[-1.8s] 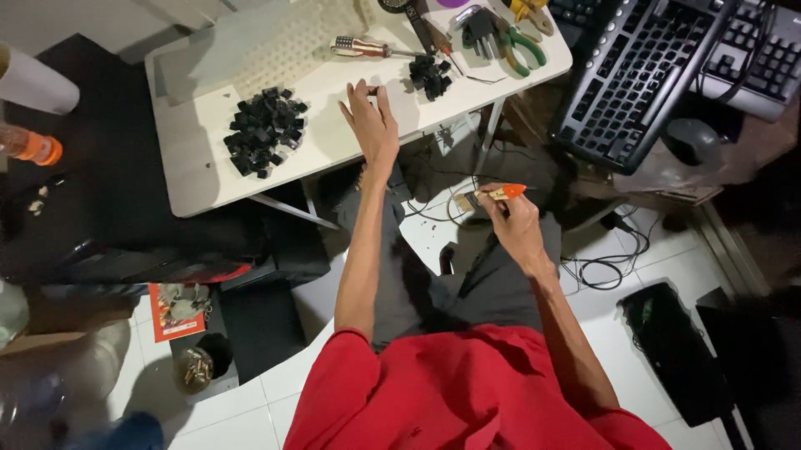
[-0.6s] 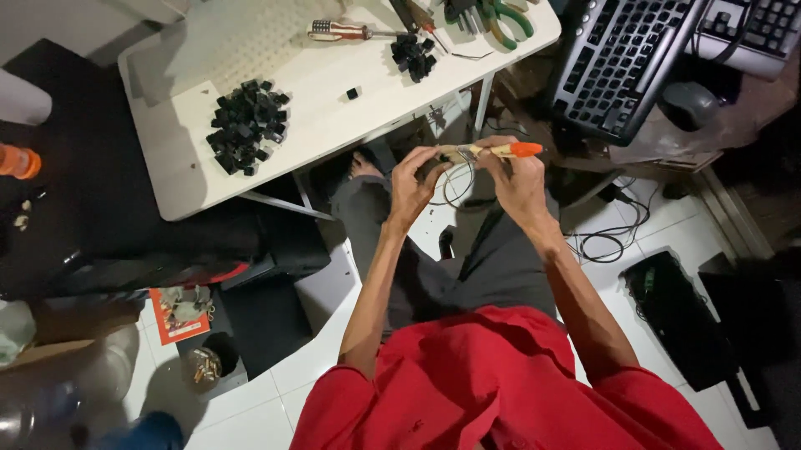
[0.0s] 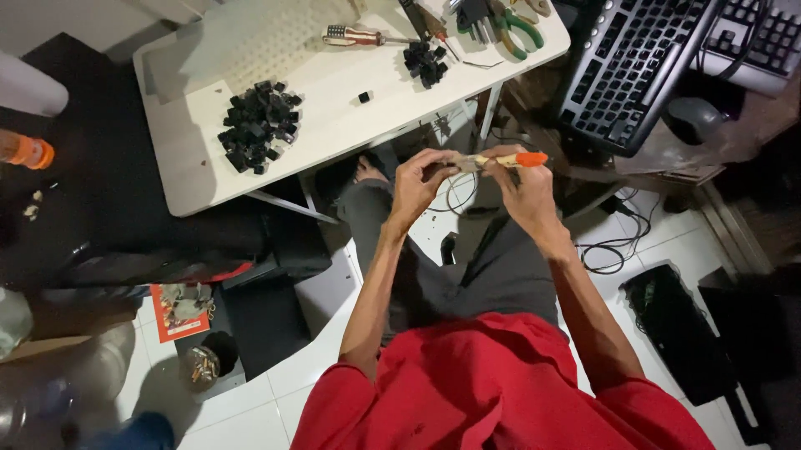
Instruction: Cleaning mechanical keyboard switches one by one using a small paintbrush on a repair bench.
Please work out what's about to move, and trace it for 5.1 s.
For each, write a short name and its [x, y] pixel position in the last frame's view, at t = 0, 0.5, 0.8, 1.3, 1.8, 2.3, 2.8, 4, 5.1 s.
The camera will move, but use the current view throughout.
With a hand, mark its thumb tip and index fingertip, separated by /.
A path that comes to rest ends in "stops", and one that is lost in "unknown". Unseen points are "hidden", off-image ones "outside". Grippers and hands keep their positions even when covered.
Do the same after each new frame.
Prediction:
small paintbrush with orange-tipped wooden handle: [498, 161] [498, 156] [495, 159] [485, 157] [494, 156] [519, 167] [499, 168] [505, 175] [502, 186]
right hand: [490, 159]/[489, 155] [486, 159]/[483, 158] [485, 160]/[484, 159] [484, 159]/[483, 153] [486, 158]/[486, 158] [504, 164]/[498, 171] [493, 170]/[493, 168] [493, 176]/[492, 173] [488, 183]/[486, 174]

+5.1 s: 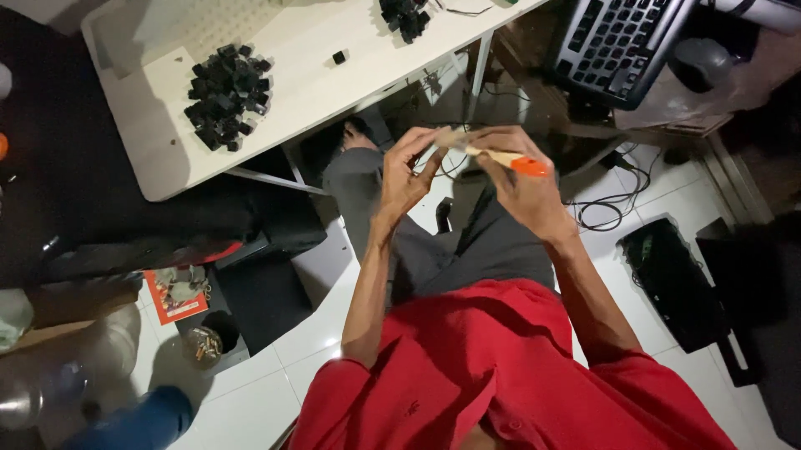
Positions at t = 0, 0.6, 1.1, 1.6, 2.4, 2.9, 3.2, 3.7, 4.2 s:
small paintbrush with orange-tipped wooden handle: [493, 154] [500, 148] [493, 142] [479, 142] [490, 140] [491, 147] [488, 144] [500, 140] [487, 135]
left hand: [445, 148]/[448, 131] [444, 147]/[445, 131] [436, 145]/[438, 127] [436, 140]/[438, 121] [433, 143]/[433, 122] [439, 144]/[433, 125] [441, 148]/[435, 128] [437, 145]/[425, 114] [439, 143]/[428, 116]
right hand: [477, 152]/[475, 142] [486, 146]/[482, 137] [483, 140]/[481, 138] [471, 143]/[471, 138] [480, 135]/[478, 134] [475, 140]/[472, 135] [476, 137]/[473, 135] [481, 137]/[479, 132] [480, 131]/[477, 128]

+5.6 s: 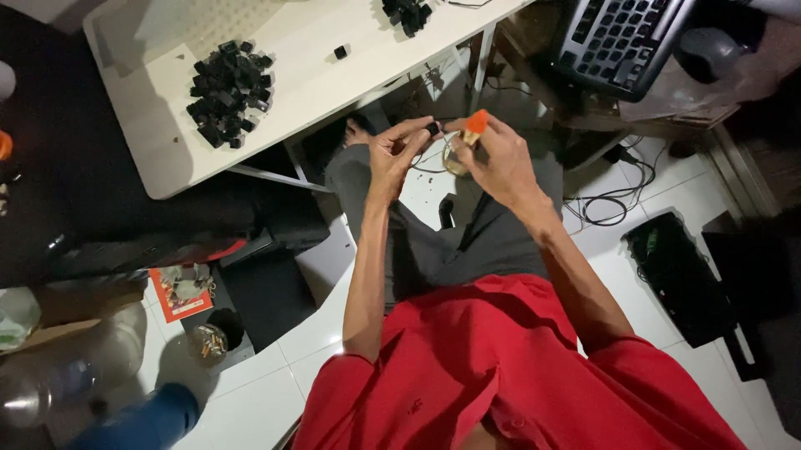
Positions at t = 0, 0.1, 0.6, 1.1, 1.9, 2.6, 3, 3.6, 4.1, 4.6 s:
small paintbrush with orange-tipped wooden handle: [467, 139] [460, 140] [492, 122] [477, 133] [494, 119] [464, 131] [492, 125] [499, 119] [490, 124] [501, 111]
right hand: [454, 140]/[454, 128] [446, 145]/[448, 128] [475, 124]/[476, 116] [459, 131]/[461, 127] [475, 123]/[477, 119] [457, 130]/[462, 131] [470, 126]/[471, 132] [485, 113]/[481, 111] [478, 120]/[477, 117] [488, 114]/[483, 111]

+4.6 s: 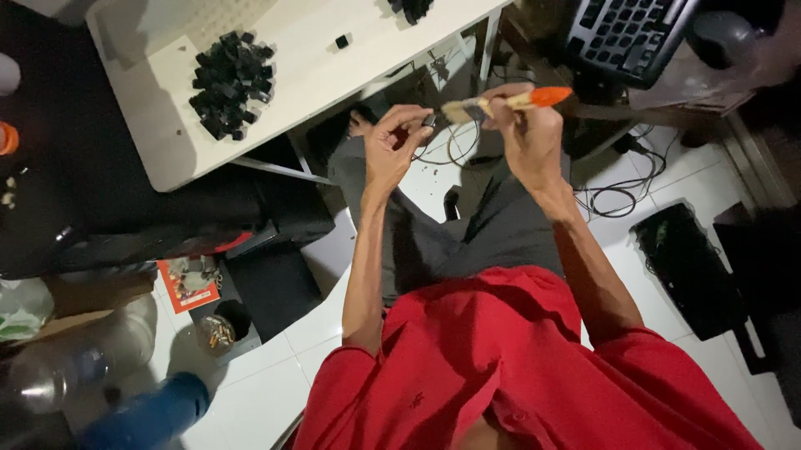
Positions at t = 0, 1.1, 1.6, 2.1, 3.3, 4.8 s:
small paintbrush with orange-tipped wooden handle: [506, 103] [501, 114] [502, 120] [497, 126] [533, 108] [499, 123]
black keycap: [428, 121] [353, 88] [339, 75] [340, 53] [348, 50] [348, 50]
black keycap: hidden hidden hidden hidden [426, 85] [448, 119]
left hand: [432, 130]/[430, 114] [370, 75]/[367, 62] [354, 66]/[351, 64] [349, 47]/[345, 49] [431, 91]/[422, 75] [455, 129]/[452, 102]
right hand: [492, 106]/[487, 102] [494, 111]/[489, 112] [491, 120]/[489, 120] [488, 125]/[485, 129] [520, 109]/[517, 104] [469, 127]/[476, 114]

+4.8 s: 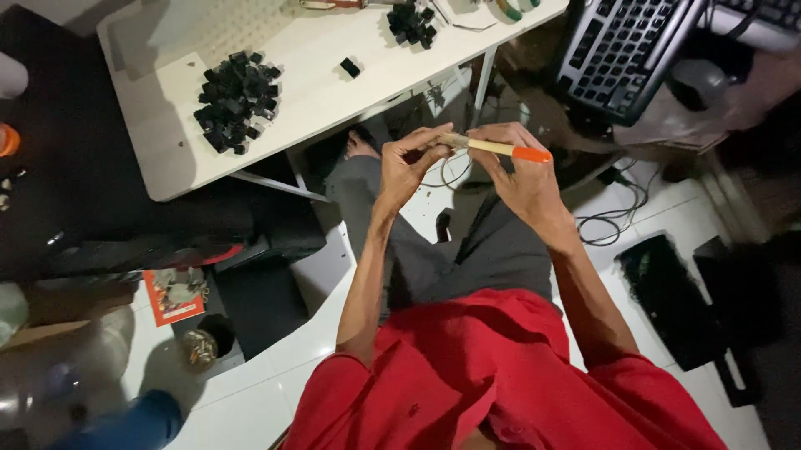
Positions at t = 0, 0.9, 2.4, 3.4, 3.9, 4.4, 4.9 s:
small paintbrush with orange-tipped wooden handle: [494, 148] [498, 139] [503, 146] [499, 138] [529, 139] [499, 136] [510, 136]
black keycap: [446, 141] hidden hidden [436, 124] [437, 123] [439, 124] [450, 131]
left hand: [452, 151]/[450, 126] [448, 148]/[444, 139] [444, 147]/[444, 140] [436, 122]/[438, 112] [433, 123]/[439, 114] [440, 125]/[443, 114] [455, 133]/[455, 123]
right hand: [466, 150]/[473, 138] [470, 147]/[473, 139] [480, 150]/[482, 143] [481, 140]/[484, 130] [489, 135]/[493, 123] [478, 136]/[481, 127] [486, 146]/[493, 135]

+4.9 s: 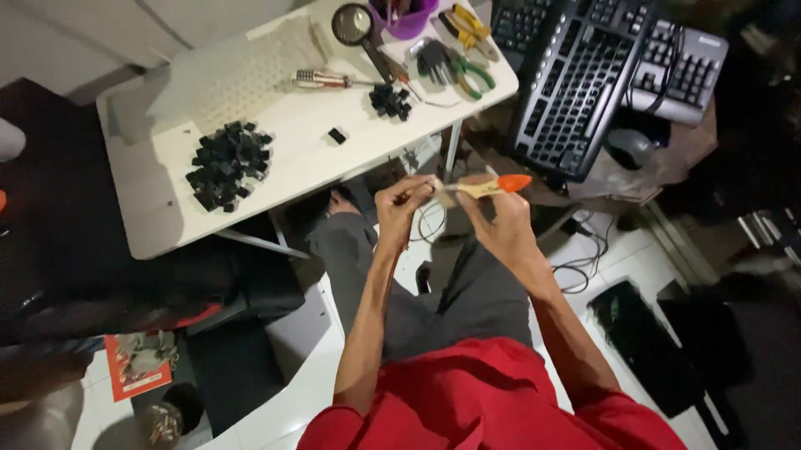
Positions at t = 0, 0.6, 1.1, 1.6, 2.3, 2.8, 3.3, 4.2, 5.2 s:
small paintbrush with orange-tipped wooden handle: [482, 189] [481, 196] [490, 203] [477, 201] hidden hidden [516, 232] [473, 223] [473, 202]
black keycap: [429, 186] [432, 198] [430, 204] [416, 197] hidden hidden [423, 212] [431, 208] [428, 217]
left hand: [434, 187]/[433, 179] [434, 200]/[434, 193] [436, 204]/[435, 195] [416, 196]/[416, 188] [268, 315]/[303, 340] [359, 381]/[357, 375] [416, 234]/[431, 189] [435, 216]/[429, 188] [432, 223]/[426, 208]
right hand: [462, 198]/[468, 189] [464, 202]/[469, 201] [462, 203]/[472, 214] [462, 205]/[463, 202] unknown

